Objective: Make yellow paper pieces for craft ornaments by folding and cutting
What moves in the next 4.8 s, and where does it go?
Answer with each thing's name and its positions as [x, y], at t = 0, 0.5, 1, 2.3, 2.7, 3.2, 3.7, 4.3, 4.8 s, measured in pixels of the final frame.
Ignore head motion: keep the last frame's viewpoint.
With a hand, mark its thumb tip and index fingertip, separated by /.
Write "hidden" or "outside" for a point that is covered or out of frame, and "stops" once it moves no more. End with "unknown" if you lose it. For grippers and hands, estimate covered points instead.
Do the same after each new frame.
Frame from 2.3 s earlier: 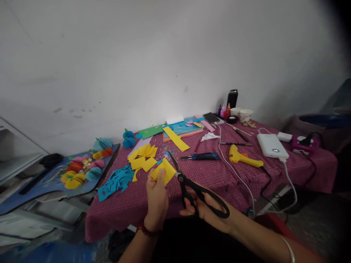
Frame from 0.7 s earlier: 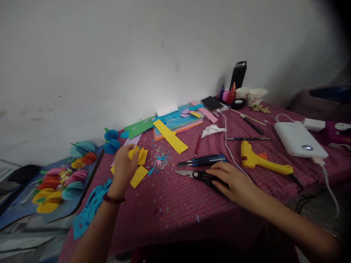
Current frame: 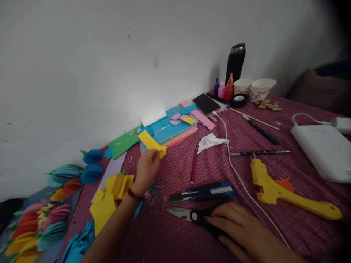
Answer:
black-handled scissors: [203, 218] [211, 218] stops
long yellow paper strip: [152, 145] outside outside hidden hidden hidden hidden hidden hidden
left hand: [156, 155]/[159, 156] outside unknown
right hand: [223, 238]/[202, 222] outside/[173, 238] unknown

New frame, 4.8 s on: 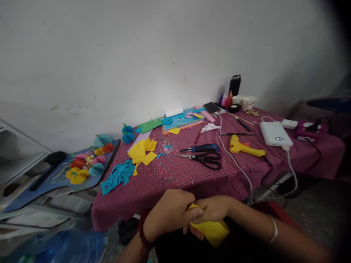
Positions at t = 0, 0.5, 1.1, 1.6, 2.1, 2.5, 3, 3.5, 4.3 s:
black-handled scissors: [203, 159] [203, 159] [198, 157] [210, 159] [189, 166] [192, 165] [192, 164] [193, 160] [204, 158]
long yellow paper strip: [211, 229] [198, 206] [154, 151] [142, 149] [151, 154] [155, 156] [158, 157] [152, 154] [179, 156]
left hand: [199, 212]/[190, 213] [186, 196]/[182, 204] [145, 158]/[148, 168] [135, 158]/[141, 166] unknown
right hand: [195, 220]/[185, 238] [195, 192]/[187, 186] [208, 163]/[202, 156] [225, 168]/[201, 159] [215, 161]/[186, 172] [216, 165]/[189, 170] [212, 167]/[190, 169] [193, 165]/[188, 158] [198, 149]/[183, 157]

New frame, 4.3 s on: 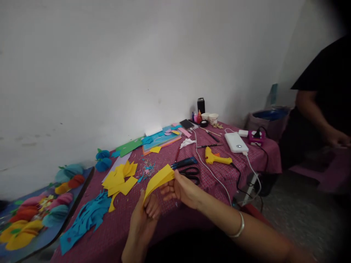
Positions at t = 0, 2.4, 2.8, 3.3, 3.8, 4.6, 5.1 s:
long yellow paper strip: [159, 180] [179, 193] [180, 201] [170, 226] [161, 218] [167, 208] [167, 206]
right hand: [175, 170]/[163, 180] [177, 187]/[169, 178] [175, 197]/[168, 196] [166, 215]/[161, 229] [170, 225]/[159, 230] [170, 210]/[169, 213] [169, 209]/[170, 215]

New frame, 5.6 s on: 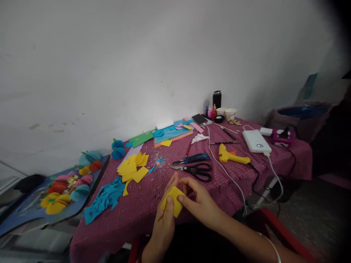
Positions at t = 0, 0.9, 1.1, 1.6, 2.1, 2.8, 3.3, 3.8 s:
black-handled scissors: [194, 170] [191, 170] [190, 169] [196, 172] [184, 191] [179, 190] [181, 188] [185, 172]
long yellow paper strip: [173, 200] [154, 180] [151, 176] [147, 174] [144, 176] [155, 179] [158, 179] [126, 164]
right hand: [179, 196]/[177, 190] [198, 176]/[191, 169] [199, 175]/[189, 167] [195, 191]/[187, 174] [193, 198]/[180, 200] [189, 189]/[174, 191] [182, 194]/[181, 205] [192, 175]/[186, 167]

